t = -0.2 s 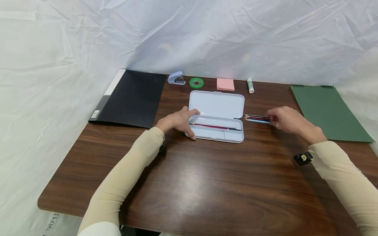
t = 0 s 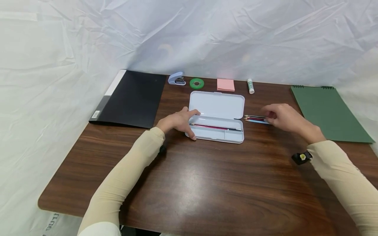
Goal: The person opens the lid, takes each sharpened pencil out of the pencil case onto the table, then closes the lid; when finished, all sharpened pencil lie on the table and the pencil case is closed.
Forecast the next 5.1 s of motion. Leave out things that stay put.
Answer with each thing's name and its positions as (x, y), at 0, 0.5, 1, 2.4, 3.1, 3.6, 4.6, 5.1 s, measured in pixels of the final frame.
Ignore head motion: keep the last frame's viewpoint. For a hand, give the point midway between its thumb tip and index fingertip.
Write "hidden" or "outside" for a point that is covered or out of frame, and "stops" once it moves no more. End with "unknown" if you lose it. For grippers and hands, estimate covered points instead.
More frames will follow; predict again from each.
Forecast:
dark blue striped pencil: hidden (217, 128) hidden (227, 121) (252, 122) (273, 126) (269, 126) (269, 124)
right hand: (267, 117) (232, 120) (216, 127) (225, 123) (253, 124) (273, 126) (276, 125) (277, 123)

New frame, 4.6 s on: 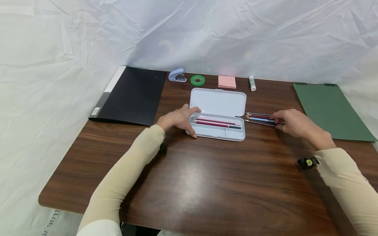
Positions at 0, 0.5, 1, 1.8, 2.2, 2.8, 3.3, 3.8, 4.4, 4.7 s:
red striped pencil with eraser: (216, 121) (216, 121) (216, 121) (216, 121) (216, 121) (213, 123) (214, 123) (215, 123) (225, 121) (231, 123)
right hand: (278, 123) (279, 121) (277, 116) (222, 123) (215, 122) (213, 122) (213, 124) (213, 125) (221, 119) (227, 122)

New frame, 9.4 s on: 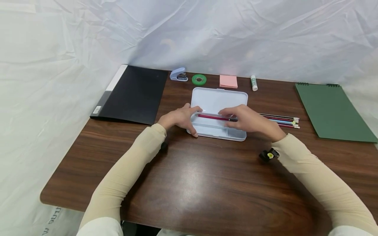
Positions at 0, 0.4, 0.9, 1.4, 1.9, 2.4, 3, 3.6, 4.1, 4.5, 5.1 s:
red pencil with black end: (219, 118) (216, 118) (215, 124) (216, 124) (217, 124) (223, 122) (237, 124) (258, 125) (271, 126) stops
right hand: (224, 121) (218, 124) (215, 124) (214, 126) (215, 125) (220, 121) (235, 124) (256, 125) (270, 126) (274, 128) (277, 128)

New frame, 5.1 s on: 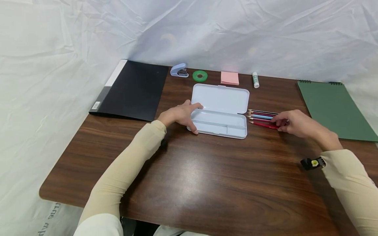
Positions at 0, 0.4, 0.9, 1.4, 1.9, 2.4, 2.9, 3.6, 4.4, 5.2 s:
pale green pencil: hidden hidden hidden hidden hidden (213, 124) (213, 122) (218, 121) (228, 119) (253, 121)
right hand: (278, 126) (281, 124) (282, 121) (275, 116) (237, 112) (219, 120) (217, 121) (216, 122) (226, 119) (251, 121)

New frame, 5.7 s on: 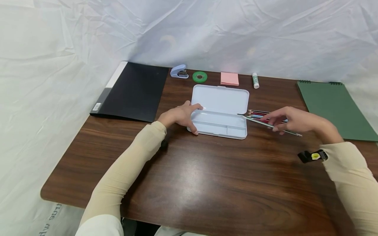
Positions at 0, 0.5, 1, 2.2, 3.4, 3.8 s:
right hand: (271, 126) (277, 127) (277, 127) (280, 122) (246, 91) (249, 86)

